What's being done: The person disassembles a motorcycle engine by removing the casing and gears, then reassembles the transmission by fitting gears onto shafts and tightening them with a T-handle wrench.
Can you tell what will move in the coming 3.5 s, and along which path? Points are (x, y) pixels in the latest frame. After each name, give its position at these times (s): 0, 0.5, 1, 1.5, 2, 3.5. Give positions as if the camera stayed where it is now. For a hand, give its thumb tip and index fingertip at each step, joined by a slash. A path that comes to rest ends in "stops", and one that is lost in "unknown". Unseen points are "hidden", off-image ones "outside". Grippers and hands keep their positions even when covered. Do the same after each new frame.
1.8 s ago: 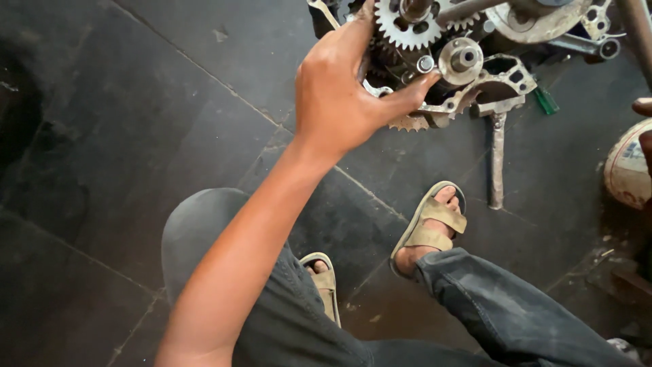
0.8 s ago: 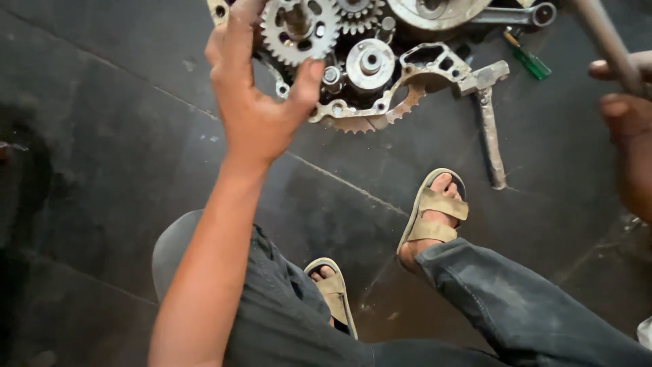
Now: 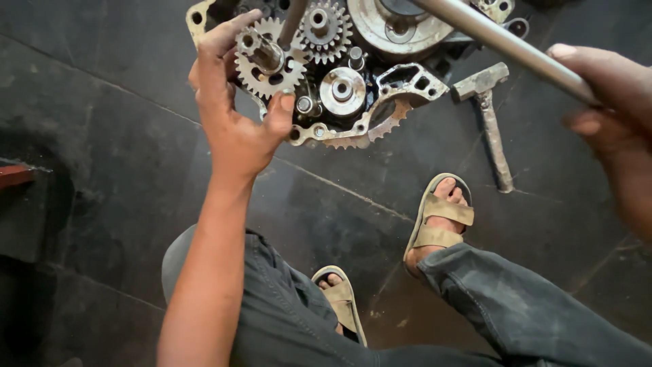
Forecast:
steel T-handle wrench: (479, 29) (398, 43) (409, 35) (415, 39) (406, 51) (490, 29)
transmission shaft with large slotted gear: (269, 58) (274, 56) (282, 55) (281, 57) (282, 55) (292, 61)
left hand: (299, 91)/(248, 21) (301, 92)/(264, 27) (306, 91)/(268, 26) (301, 94)/(273, 30) (303, 96)/(272, 31) (302, 101)/(278, 36)
right hand: (569, 116)/(575, 63) (554, 123)/(539, 88) (549, 121)/(532, 87) (553, 130)/(544, 96) (555, 121)/(549, 82) (571, 112)/(563, 71)

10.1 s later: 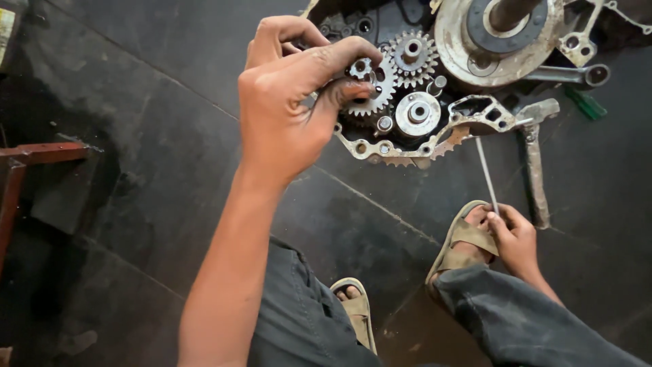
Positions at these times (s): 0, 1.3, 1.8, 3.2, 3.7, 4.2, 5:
steel T-handle wrench: (486, 173) (461, 200) stops
transmission shaft with large slotted gear: (365, 84) (372, 75) (364, 81) (354, 84) (355, 83) (350, 88) (350, 91)
transmission shaft with small stacked gears: (412, 56) (426, 47) (420, 48) (415, 42) (417, 34) (415, 48) (421, 45)
left hand: (373, 85)/(366, 47) (378, 73)/(370, 28) (360, 87)/(367, 53) (372, 84)/(361, 50) (372, 71)/(344, 29) (356, 73)/(352, 38) (358, 75)/(362, 35)
right hand: (491, 215)/(487, 208) (429, 68)/(416, 29) (428, 64)/(416, 45) (438, 60)/(425, 38) (432, 61)/(454, 49) (434, 56)/(416, 40) (446, 49)/(444, 42)

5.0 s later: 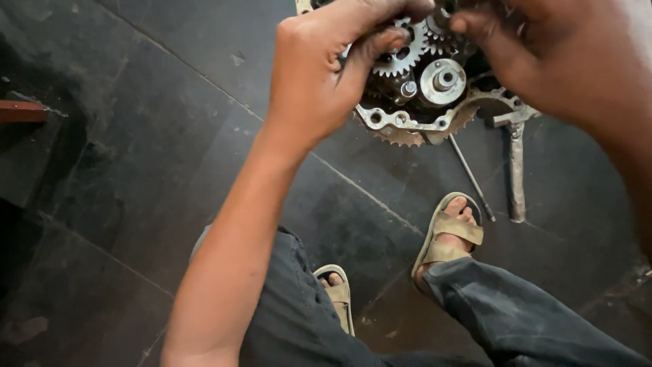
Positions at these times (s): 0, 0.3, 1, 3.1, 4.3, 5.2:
steel T-handle wrench: (468, 170) (468, 170) (468, 170) (468, 170) (461, 168) (517, 7)
transmission shaft with large slotted gear: (396, 45) (391, 46) (394, 35) (392, 35) (385, 42) (388, 74)
transmission shaft with small stacked gears: (443, 25) (439, 27) (439, 21) hidden (427, 41) (427, 41)
left hand: (406, 30)/outside (398, 30)/outside (396, 26)/outside (397, 28)/(390, 14) (389, 46)/(387, 3) (388, 80)/(384, 34)

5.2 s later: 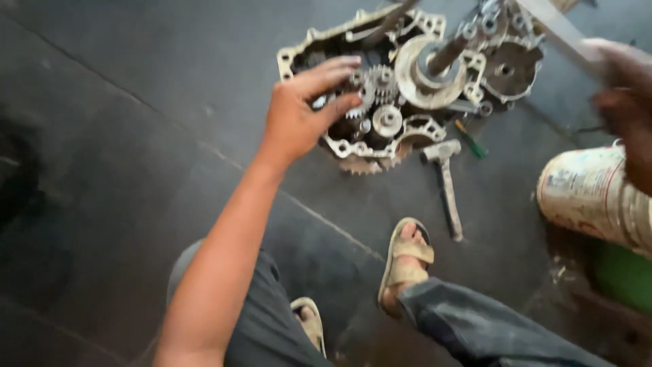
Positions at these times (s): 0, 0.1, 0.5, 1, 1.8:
steel T-handle wrench: (431, 55) (439, 1) (451, 38) (492, 1) (486, 18)

